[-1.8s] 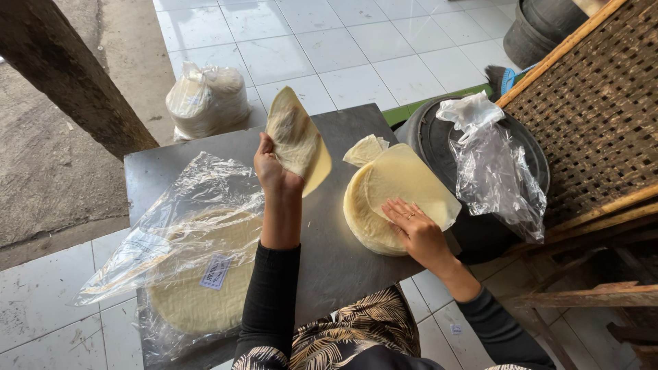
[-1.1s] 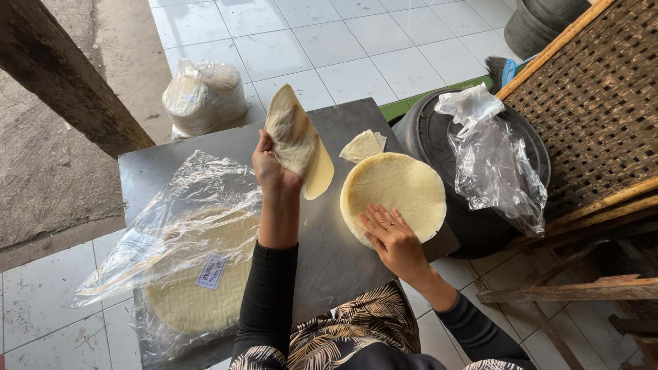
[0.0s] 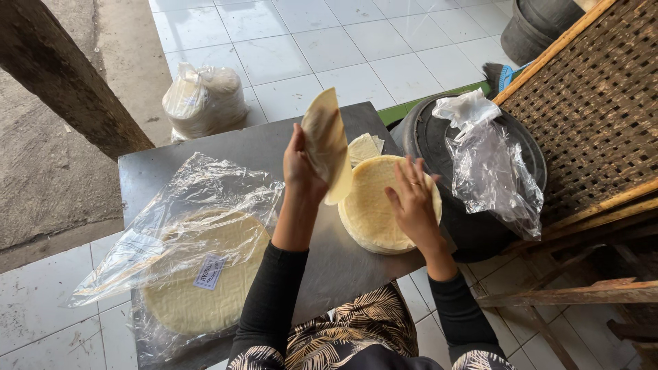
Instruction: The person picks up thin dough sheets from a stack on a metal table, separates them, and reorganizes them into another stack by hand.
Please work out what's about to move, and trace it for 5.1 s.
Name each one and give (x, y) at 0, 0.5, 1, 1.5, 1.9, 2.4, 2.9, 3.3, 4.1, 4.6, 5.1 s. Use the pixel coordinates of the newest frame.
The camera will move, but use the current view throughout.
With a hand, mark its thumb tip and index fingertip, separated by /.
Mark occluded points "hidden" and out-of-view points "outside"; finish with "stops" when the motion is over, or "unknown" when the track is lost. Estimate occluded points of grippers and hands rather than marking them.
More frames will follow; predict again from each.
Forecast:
thin round dough sheet: (329, 145) (337, 129) (305, 132) (307, 132) (311, 133) (307, 137) (304, 142) (304, 143) (302, 133) (316, 126) (328, 131)
thin round dough sheet: (326, 145) (334, 129) (302, 132) (304, 132) (308, 133) (304, 137) (301, 142) (301, 143) (291, 131) (305, 127) (294, 133)
left hand: (295, 125)/(321, 115) (306, 126)/(341, 110) (272, 128)/(305, 109) (265, 122)/(302, 108) (287, 123)/(313, 117) (283, 120)/(302, 107) (278, 118)/(283, 104) (281, 117)/(282, 102) (254, 126)/(288, 119) (296, 123)/(315, 107) (243, 117)/(285, 105)
right hand: (382, 191)/(393, 162) (341, 155)/(341, 149) (310, 165)/(318, 157) (314, 149)/(318, 149) (320, 122)/(316, 121) (306, 136)/(306, 134) (302, 139)/(300, 136) (300, 138)/(297, 133) (320, 112)/(315, 115) (312, 115)/(301, 113) (359, 93)/(342, 93)

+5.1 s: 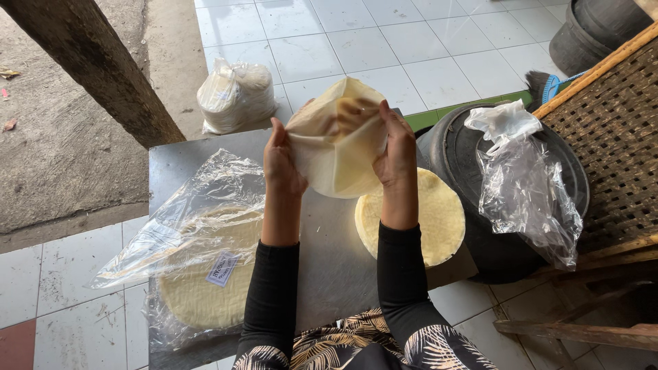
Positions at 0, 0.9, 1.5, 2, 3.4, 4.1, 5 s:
thin round dough sheet: (352, 138) (324, 140) (353, 141) (334, 149) (484, 134) (411, 211) (409, 212)
thin round dough sheet: (317, 138) (312, 129) (340, 141) (311, 132) (280, 137) (290, 138) (321, 145)
left hand: (267, 118)/(310, 108) (308, 121)/(307, 123) (317, 129)/(320, 123) (327, 126)/(318, 132) (242, 120)/(251, 117) (254, 116)/(263, 122) (290, 114)/(297, 120)
right hand: (389, 101)/(371, 100) (338, 139)/(328, 126) (375, 115)/(364, 116) (354, 141)/(341, 130) (474, 119)/(470, 109) (379, 241)/(374, 223) (456, 196)/(463, 181)

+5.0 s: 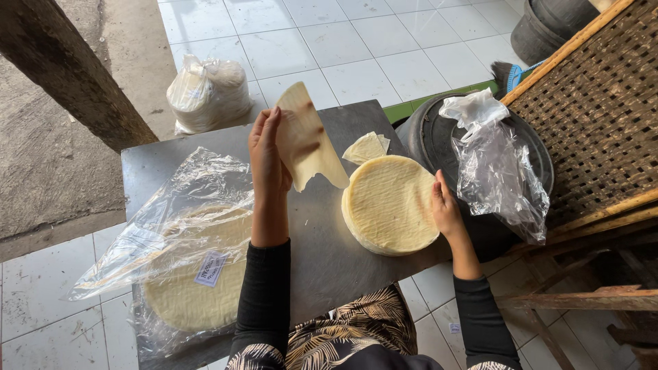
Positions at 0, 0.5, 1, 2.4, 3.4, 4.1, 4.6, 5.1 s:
thin round dough sheet: (393, 201) (415, 201) (415, 201) hidden hidden hidden hidden hidden
thin round dough sheet: (306, 139) (386, 211) (408, 222) (397, 202) stops
empty clear plastic bag: (182, 222) (182, 222) (182, 222) (182, 222) (241, 210) (529, 137) (508, 165) (503, 173)
plastic-wrapped pack of dough sheets: (202, 269) (202, 269) (202, 269) (202, 269) (202, 269) (212, 257) (206, 262) (193, 246)
left hand: (273, 109)/(280, 115) (387, 170)/(389, 176) (378, 181)/(381, 180) (374, 160)/(363, 147) (253, 250)/(257, 228) (274, 284)/(244, 252) (260, 288)/(253, 266) (197, 267)/(192, 250)
right hand: (436, 183)/(441, 169) (417, 211)/(411, 165) (458, 200)/(458, 188) (378, 211)/(381, 181) (303, 269)/(302, 233) (531, 156)/(532, 151) (516, 164)/(537, 175) (531, 177)/(574, 188)

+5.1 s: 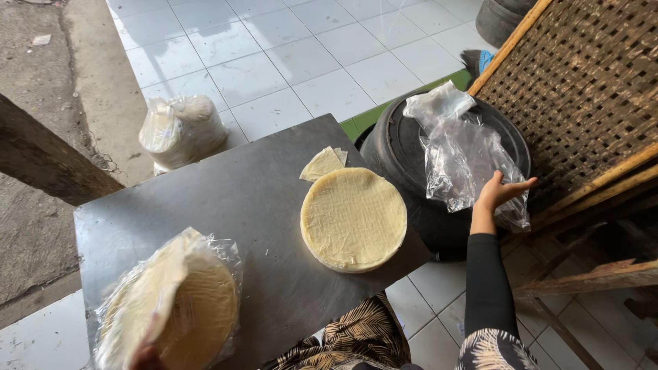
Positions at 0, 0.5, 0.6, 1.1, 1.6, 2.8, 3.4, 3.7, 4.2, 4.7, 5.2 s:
plastic-wrapped pack of dough sheets: (152, 300) (230, 285) (236, 290) (208, 320) (196, 310) (147, 327) (166, 324) (170, 319) (167, 321) (221, 319) (233, 314)
left hand: (159, 321)/(153, 304) (141, 353)/(155, 321) (142, 354)/(154, 322) (144, 369)/(143, 357) (127, 366)/(134, 353) outside/(83, 369) outside/(107, 369) outside outside outside/(158, 361) outside/(165, 354)
right hand: (502, 166)/(548, 171) (301, 310)/(314, 245) (285, 309)/(290, 270) (321, 292)/(316, 287) (372, 246)/(372, 238) (331, 270)/(337, 266) (348, 277)/(329, 279) (386, 302)/(378, 303) (396, 321)/(384, 330) (299, 321)/(301, 282) (309, 300)/(308, 298)

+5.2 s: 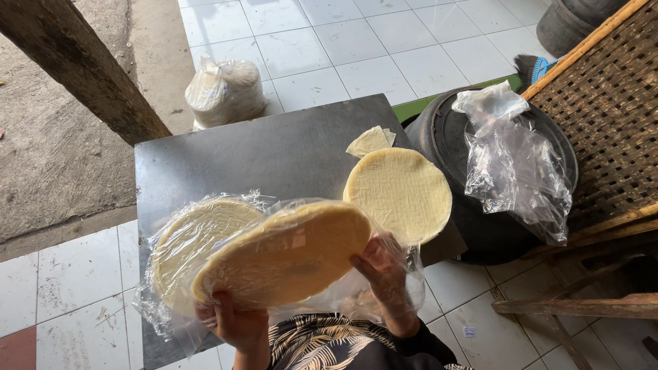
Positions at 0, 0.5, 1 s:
left hand: (210, 296)/(215, 278) (175, 325)/(217, 284) (176, 323)/(204, 288)
right hand: (346, 261)/(347, 258) (346, 250)/(352, 238) (343, 262)/(339, 255)

